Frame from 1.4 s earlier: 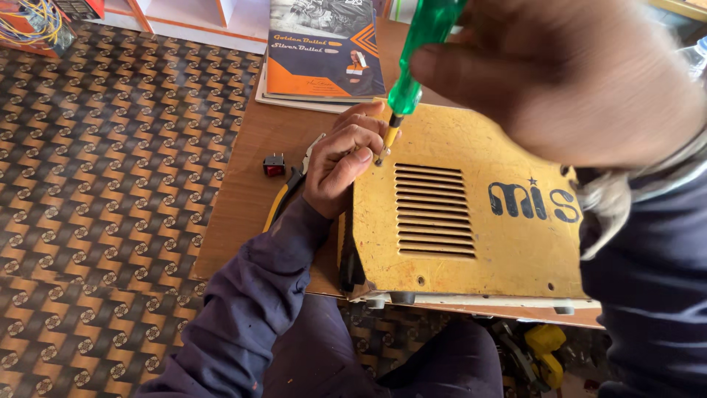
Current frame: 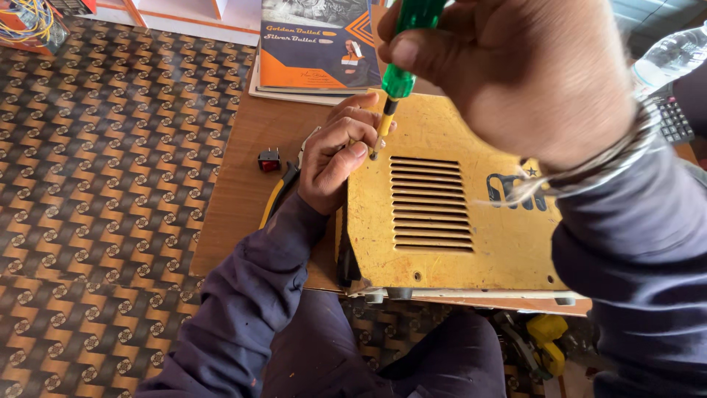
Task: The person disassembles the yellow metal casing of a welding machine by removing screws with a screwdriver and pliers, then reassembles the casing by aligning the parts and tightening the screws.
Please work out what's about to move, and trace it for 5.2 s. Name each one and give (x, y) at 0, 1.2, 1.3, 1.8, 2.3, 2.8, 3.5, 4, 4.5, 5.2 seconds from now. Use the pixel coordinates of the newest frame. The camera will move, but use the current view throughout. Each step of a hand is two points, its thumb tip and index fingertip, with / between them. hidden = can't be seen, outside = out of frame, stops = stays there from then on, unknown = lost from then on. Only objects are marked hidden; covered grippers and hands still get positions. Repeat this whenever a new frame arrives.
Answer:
green-handled screwdriver: (402, 69) outside outside outside outside outside outside outside outside outside
left hand: (360, 149)/(375, 149) (350, 151)/(371, 141) (348, 147)/(370, 137) (342, 139)/(365, 134) (350, 141)/(372, 129) (659, 144)/(684, 106) outside (703, 160)/(670, 148) (703, 163)/(692, 150) outside

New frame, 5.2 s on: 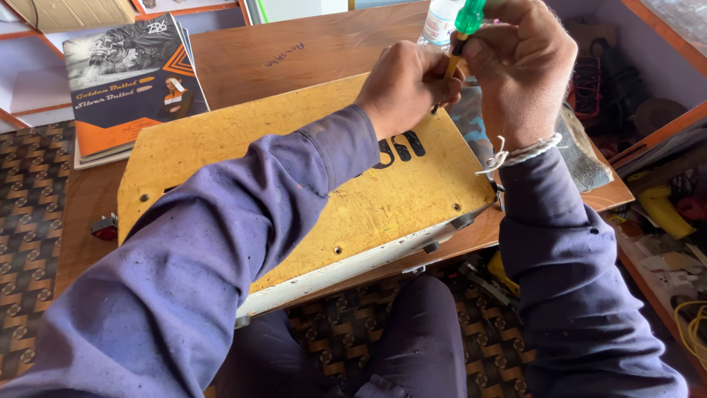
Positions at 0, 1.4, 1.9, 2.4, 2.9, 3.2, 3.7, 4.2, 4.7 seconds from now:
green-handled screwdriver: (465, 27) (476, 30) (480, 28) (494, 31) (511, 32) (630, 63) (673, 169) (660, 167) (601, 170)
left hand: (468, 87)/(465, 85) (477, 79)/(463, 71) (444, 114)/(439, 109) (449, 99)/(432, 96) (460, 95)/(439, 89) (484, 177)/(488, 176) (469, 222)/(466, 213) (476, 218)/(474, 211) (469, 226)/(469, 210)
right hand: (469, 40)/(480, 18) (459, 32)/(472, 29) (468, 39)/(471, 25) (501, 36)/(494, 18) (518, 39)/(511, 13) (610, 88)/(631, 50) (658, 186)/(676, 158) (641, 183)/(662, 163) (581, 180)/(613, 147)

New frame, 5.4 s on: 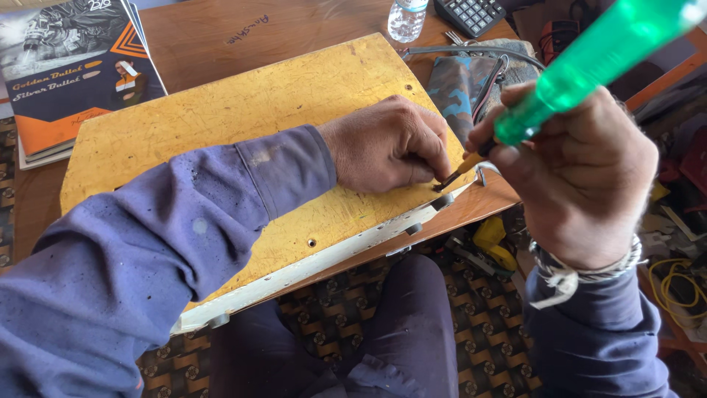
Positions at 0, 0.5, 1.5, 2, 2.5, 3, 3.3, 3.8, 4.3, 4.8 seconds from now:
green-handled screwdriver: (524, 119) (514, 108) (524, 123) (506, 109) (508, 111) (509, 113) (509, 113) (497, 104) (505, 111) (507, 112)
left hand: (432, 184)/(447, 183) (446, 191)/(444, 180) (413, 180)/(442, 179) (454, 176)/(468, 154) (483, 183)/(474, 140) (479, 180)/(475, 141) (439, 166)/(473, 143) (475, 191)/(457, 165) (480, 180)/(470, 152) (486, 168)/(488, 139)
right hand: (499, 144)/(518, 97) (472, 129)/(558, 82) (528, 94)/(526, 93) (515, 79)/(512, 66) (535, 48)/(519, 20) (529, 62)/(521, 61) (521, 98)/(525, 64) (535, 67)/(531, 48) (513, 76)/(512, 87) (514, 69)/(512, 78)

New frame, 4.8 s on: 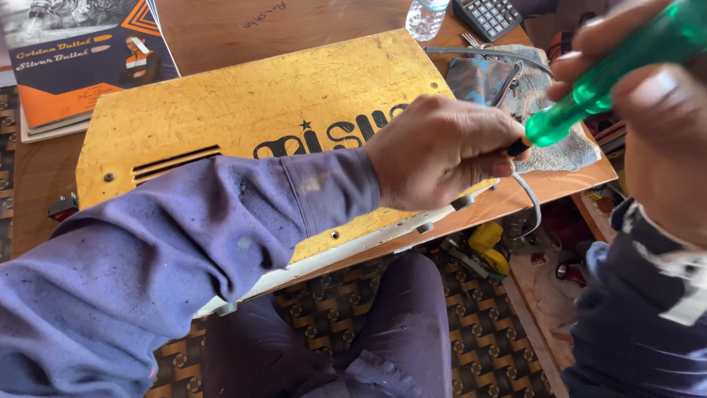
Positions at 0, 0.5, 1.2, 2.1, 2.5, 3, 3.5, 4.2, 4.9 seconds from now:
green-handled screwdriver: (555, 122) (563, 122) (562, 119) (564, 112) (565, 108) (550, 102) (551, 118) (557, 73) (548, 134)
left hand: (526, 177)/(530, 148) (515, 163)/(535, 133) (517, 171)/(523, 153) (511, 182)/(506, 157) (510, 172)/(515, 148) (498, 172)/(498, 159) (502, 176)/(510, 164) (487, 181)/(480, 174) (324, 264)/(348, 214)
right hand: (571, 78)/(559, 86) (578, 72)/(573, 80) (579, 80)/outside (555, 76)/outside (561, 88)/outside (537, 79)/outside (546, 88)/(657, 14) outside/(635, 12) (537, 139)/(541, 132)

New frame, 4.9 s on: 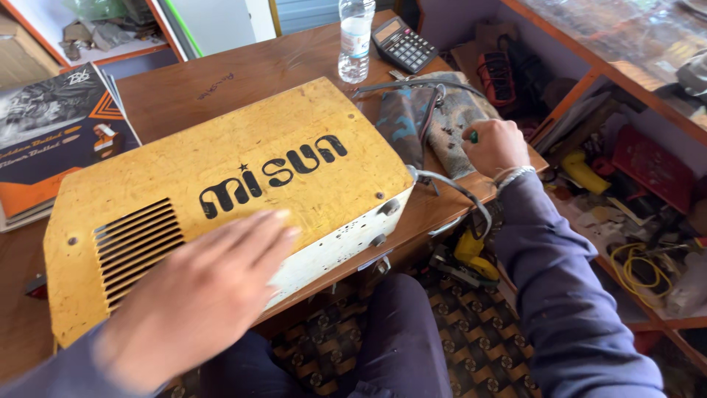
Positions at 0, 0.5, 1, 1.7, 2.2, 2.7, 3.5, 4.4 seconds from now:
green-handled screwdriver: (473, 137) (470, 136) (414, 184) (287, 226) (286, 230) (289, 228) (283, 227) (286, 222)
left hand: (269, 278)/(282, 231) (211, 328)/(191, 292) (198, 322)/(184, 297) (203, 329)/(187, 302) (199, 325)/(187, 301) (200, 325)/(187, 301) (198, 327)/(186, 303) (269, 264)/(254, 271)
right hand: (464, 142)/(467, 136) (457, 141)/(464, 136) (394, 178)/(387, 170) (277, 264)/(276, 250) (276, 266)/(276, 254) (284, 265)/(287, 254) (274, 262)/(271, 249) (280, 260)/(276, 241)

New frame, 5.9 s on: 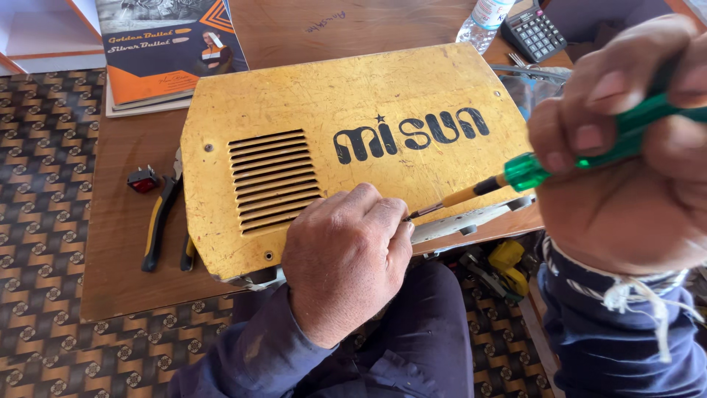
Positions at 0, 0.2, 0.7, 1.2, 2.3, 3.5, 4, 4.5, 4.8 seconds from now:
green-handled screwdriver: (532, 169) (527, 172) (501, 205) (482, 167) (475, 166) (472, 167) (469, 167) (463, 162) (468, 161)
left hand: (410, 223)/(396, 223) (411, 225)/(396, 225) (413, 227)/(393, 230) (409, 231)/(400, 221) (404, 227)/(406, 211) (397, 235)/(402, 208) (395, 236)/(402, 206) (396, 243)/(400, 205) (399, 248)/(402, 206)
right hand: (640, 147)/(635, 118) (659, 140)/(660, 121) (683, 203)/(662, 210) (514, 144)/(539, 58) (499, 168)/(498, 56) (459, 155)/(540, 33) (482, 168)/(513, 59) (466, 158)/(528, 26) (488, 129)/(537, 30)

